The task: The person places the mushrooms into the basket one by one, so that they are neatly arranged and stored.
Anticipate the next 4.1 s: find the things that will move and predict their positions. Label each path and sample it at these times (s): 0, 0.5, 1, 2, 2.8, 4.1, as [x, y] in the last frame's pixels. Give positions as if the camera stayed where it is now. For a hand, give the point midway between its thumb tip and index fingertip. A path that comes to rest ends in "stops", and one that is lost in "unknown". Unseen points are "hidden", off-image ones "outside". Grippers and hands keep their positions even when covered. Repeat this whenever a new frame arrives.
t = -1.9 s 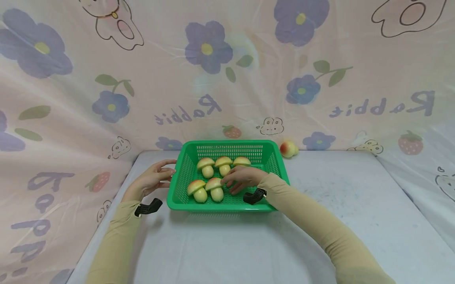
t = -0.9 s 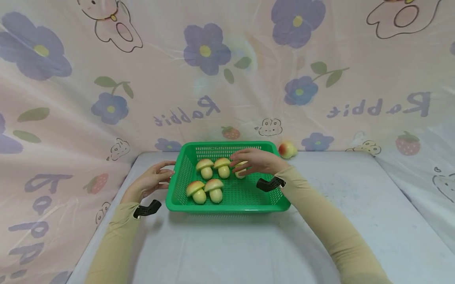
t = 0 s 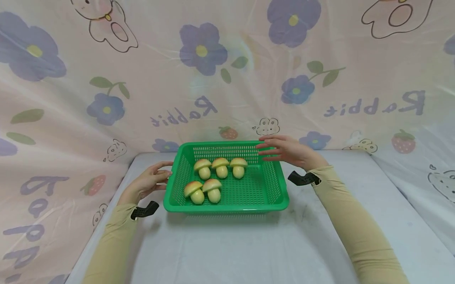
right hand: [264, 141] [285, 136] [296, 138] [293, 141] [291, 148] [286, 149]

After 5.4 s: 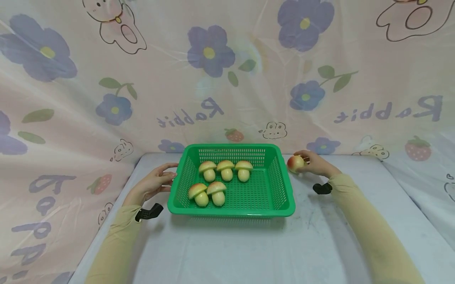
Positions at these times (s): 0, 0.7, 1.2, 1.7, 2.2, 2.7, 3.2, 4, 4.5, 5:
yellow toy mushroom with reddish cap: [296, 164] [299, 167] [303, 170] [311, 170] [315, 167] [312, 164] [299, 163] [273, 166] [259, 172] [245, 173]
right hand: [298, 164] [301, 165] [304, 168] [314, 165] [320, 161] [320, 156] [306, 155] [275, 160] [260, 166] [245, 167]

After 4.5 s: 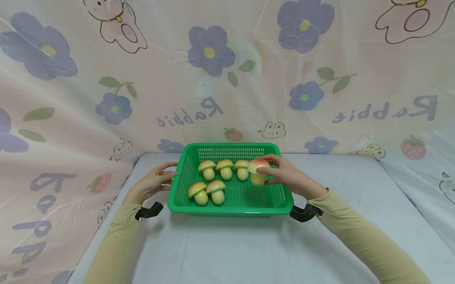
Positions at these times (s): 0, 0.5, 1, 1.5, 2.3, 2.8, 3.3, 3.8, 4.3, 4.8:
yellow toy mushroom with reddish cap: [259, 170] [245, 171] [240, 177] [236, 184] [237, 192] [238, 194] stops
right hand: [259, 165] [245, 166] [239, 171] [236, 179] [236, 187] [238, 191] [240, 194] [238, 194] [235, 189] [237, 188]

